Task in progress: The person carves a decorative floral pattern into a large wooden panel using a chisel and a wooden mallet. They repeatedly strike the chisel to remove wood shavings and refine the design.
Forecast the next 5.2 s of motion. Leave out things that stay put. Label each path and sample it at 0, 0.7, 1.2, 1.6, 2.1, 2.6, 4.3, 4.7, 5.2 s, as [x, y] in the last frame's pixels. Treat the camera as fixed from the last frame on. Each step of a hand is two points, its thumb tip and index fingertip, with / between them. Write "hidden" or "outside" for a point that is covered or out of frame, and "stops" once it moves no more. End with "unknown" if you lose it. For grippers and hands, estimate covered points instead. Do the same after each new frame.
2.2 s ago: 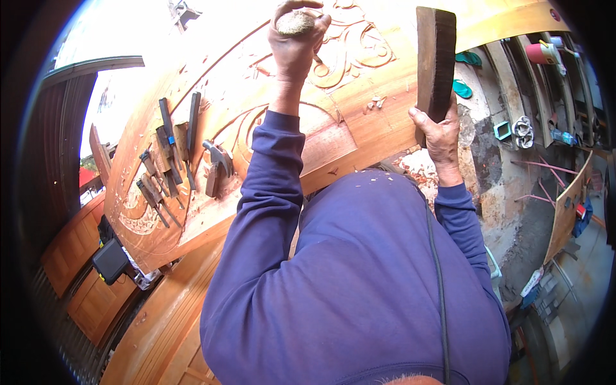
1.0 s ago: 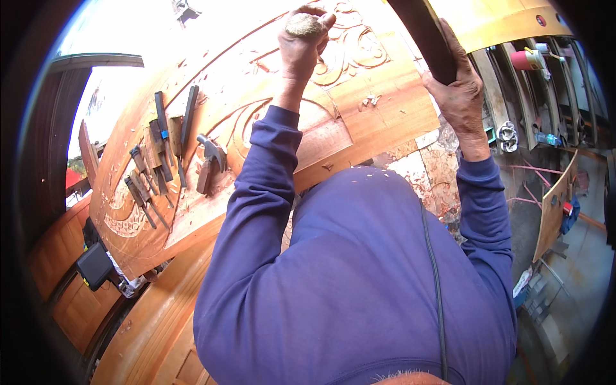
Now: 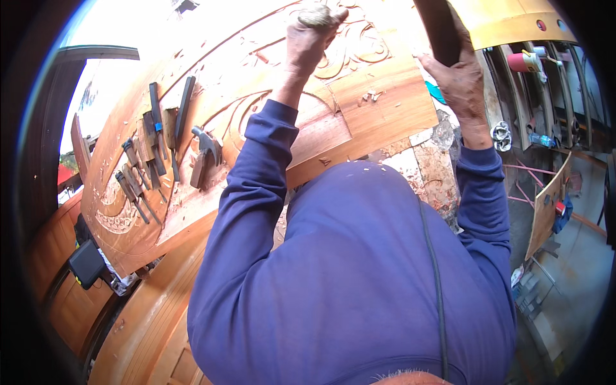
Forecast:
wooden-handled carving chisel: [315, 19] [316, 8] [321, 15] [312, 5] [319, 5] [327, 11] [299, 20] stops
dark wooden block mallet: [439, 24] [501, 19] [367, 12] [409, 17] [513, 18] hidden [460, 5] [344, 10] [460, 27]
left hand: [331, 18]/[332, 21] [325, 6]/[339, 7] [344, 18]/[343, 25] [331, 5]/[336, 15] outside/[339, 4] [354, 13]/[351, 23] [334, 13]/[331, 23] [333, 20]/[332, 27] [325, 8]/[323, 23]
right hand: [422, 52]/[440, 12] [464, 30]/[483, 8] [407, 27]/outside [395, 40]/outside [483, 19]/[485, 2] unknown

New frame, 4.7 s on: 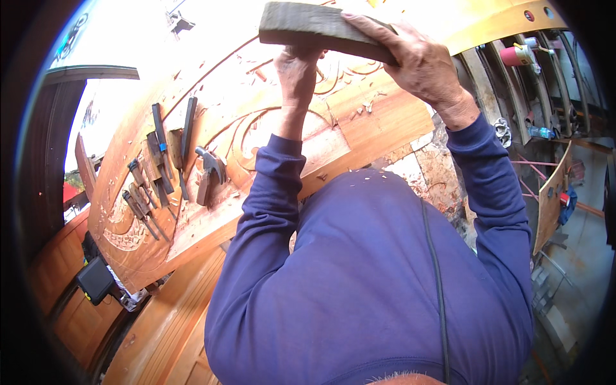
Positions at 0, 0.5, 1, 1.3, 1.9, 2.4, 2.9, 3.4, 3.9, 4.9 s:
wooden-handled carving chisel: [291, 42] [289, 44] [290, 40] [296, 41] [320, 18] [286, 43] [303, 27] [312, 34] [290, 38] [308, 39]
dark wooden block mallet: [332, 30] [445, 34] [515, 30] [480, 2] [373, 25] [470, 19] [530, 29] [380, 10] [402, 31] [388, 24]
left hand: [324, 39]/[324, 46] [315, 28]/[314, 43] [317, 26]/[309, 40] [321, 33]/[315, 47] [333, 24]/[330, 37] [313, 29]/[305, 43] [325, 26]/[325, 29] [341, 33]/[333, 48] [316, 33]/[306, 46] [337, 41]/[328, 50]
right hand: [380, 51]/[354, 12] [428, 63]/[446, 25] [473, 4]/outside [418, 7]/outside [394, 60]/[386, 12] [436, 45]/[453, 15] unknown

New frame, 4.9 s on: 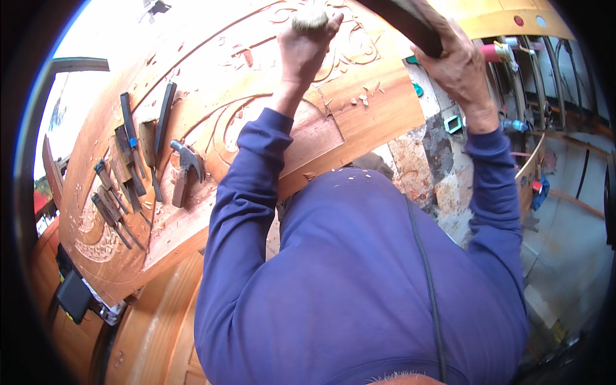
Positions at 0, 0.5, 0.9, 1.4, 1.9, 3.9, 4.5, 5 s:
wooden-handled carving chisel: [310, 22] [292, 91] [305, 164] [307, 152] [302, 150] [284, 30] [289, 2] [298, 11]
dark wooden block mallet: [404, 19] [403, 45] [386, 34] [387, 29] [401, 31] hidden outside outside
left hand: [342, 27]/[330, 36] [311, 51]/[310, 66] [323, 151]/[290, 152] [325, 146]/[289, 146] [325, 145]/[276, 131] [307, 13]/[303, 26] [318, 7]/[311, 10] [333, 11]/[320, 8]
right hand: [412, 47]/[420, 4] [386, 96]/[406, 55] [389, 85]/[392, 55] [389, 78]/[388, 54] [394, 71]/[396, 53] unknown

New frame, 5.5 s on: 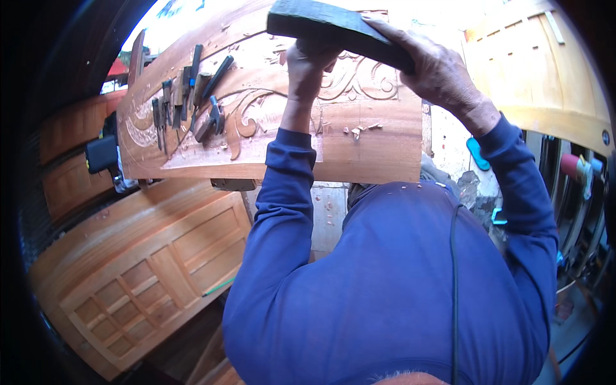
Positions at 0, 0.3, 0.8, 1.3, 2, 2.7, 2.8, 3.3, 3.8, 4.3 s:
wooden-handled carving chisel: [312, 35] [315, 36] [324, 40] [288, 37] [284, 35] [305, 36] [259, 55] [276, 130] [285, 129] [277, 119]
dark wooden block mallet: [342, 32] [444, 34] [490, 34] [509, 17] [437, 35] [388, 27] [413, 42] [444, 98] [449, 104] [443, 96]
left hand: [343, 47]/[332, 44] [343, 42]/[338, 41] [355, 44]/[347, 44] [312, 27]/[306, 41] [301, 25]/[295, 35] [316, 32]/[315, 44] [252, 33]/[263, 51] [289, 129]/[269, 106] [295, 134]/[276, 106] [293, 126]/[277, 106]
right hand: [405, 53]/[382, 15] [431, 66]/[447, 19] [459, 65]/[482, 33] [487, 16]/outside [427, 74]/[444, 24] [406, 61]/[401, 15] [408, 95]/[423, 50] [407, 132]/[429, 111] [412, 129]/[431, 115] [404, 125]/[427, 106]

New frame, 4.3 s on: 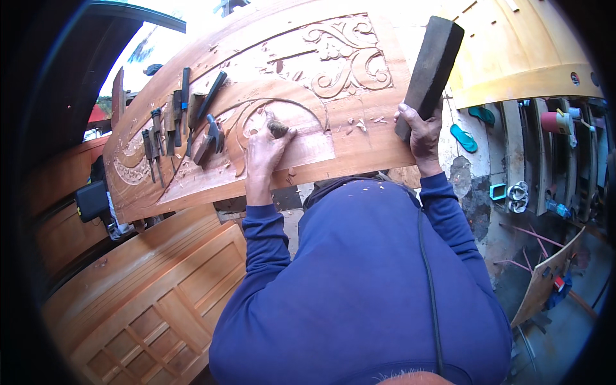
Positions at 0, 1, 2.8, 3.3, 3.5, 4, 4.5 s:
wooden-handled carving chisel: [277, 128] [297, 30] [304, 34] [296, 41] [295, 42] [321, 36] [328, 37]
dark wooden block mallet: [430, 75] [434, 78] [437, 79] [437, 79] [438, 78] [438, 75] [414, 42]
left hand: [294, 133]/[274, 117] [323, 30]/[315, 15] [314, 28]/[312, 29] [296, 25]/[299, 38] [291, 25]/[296, 39] [347, 38]/[337, 44] [347, 39]/[342, 49]
right hand: [403, 107]/[418, 87] [405, 107]/[422, 89] [409, 107]/[423, 91] [409, 107]/[423, 91] [409, 107]/[424, 90] [408, 107]/[429, 87] [417, 70]/[423, 33]

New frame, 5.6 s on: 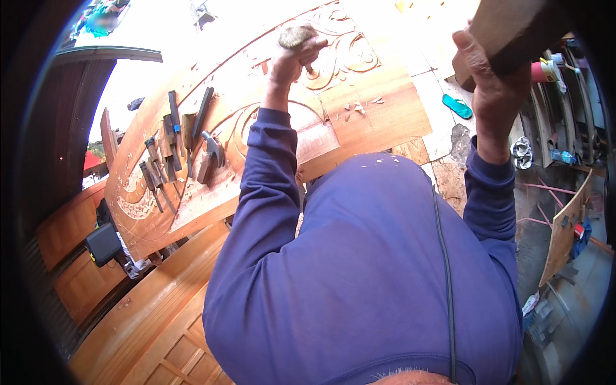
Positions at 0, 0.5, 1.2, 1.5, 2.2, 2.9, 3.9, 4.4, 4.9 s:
wooden-handled carving chisel: [295, 39] [307, 37] [310, 38] [324, 45] [311, 38] [310, 37] [308, 42] [310, 44] [291, 39]
dark wooden block mallet: [510, 37] [516, 19] [414, 29] [467, 35] [459, 38] [480, 40] [415, 21] [369, 25] [438, 34]
left hand: [326, 43]/[321, 42] [330, 43]/[327, 45] [340, 52]/[337, 50] [351, 59]/[332, 57] [336, 44]/[324, 51] [337, 50]/[325, 56] [332, 46]/[322, 49] [337, 54]/[325, 53] [320, 39]/[310, 44]
right hand: [458, 40]/[479, 26] outside [390, 67]/[417, 28] [418, 63]/[437, 49] [414, 61]/[430, 45] [434, 49]/[444, 39] [401, 42]/[388, 17] [396, 67]/[398, 20] [415, 61]/[430, 30]

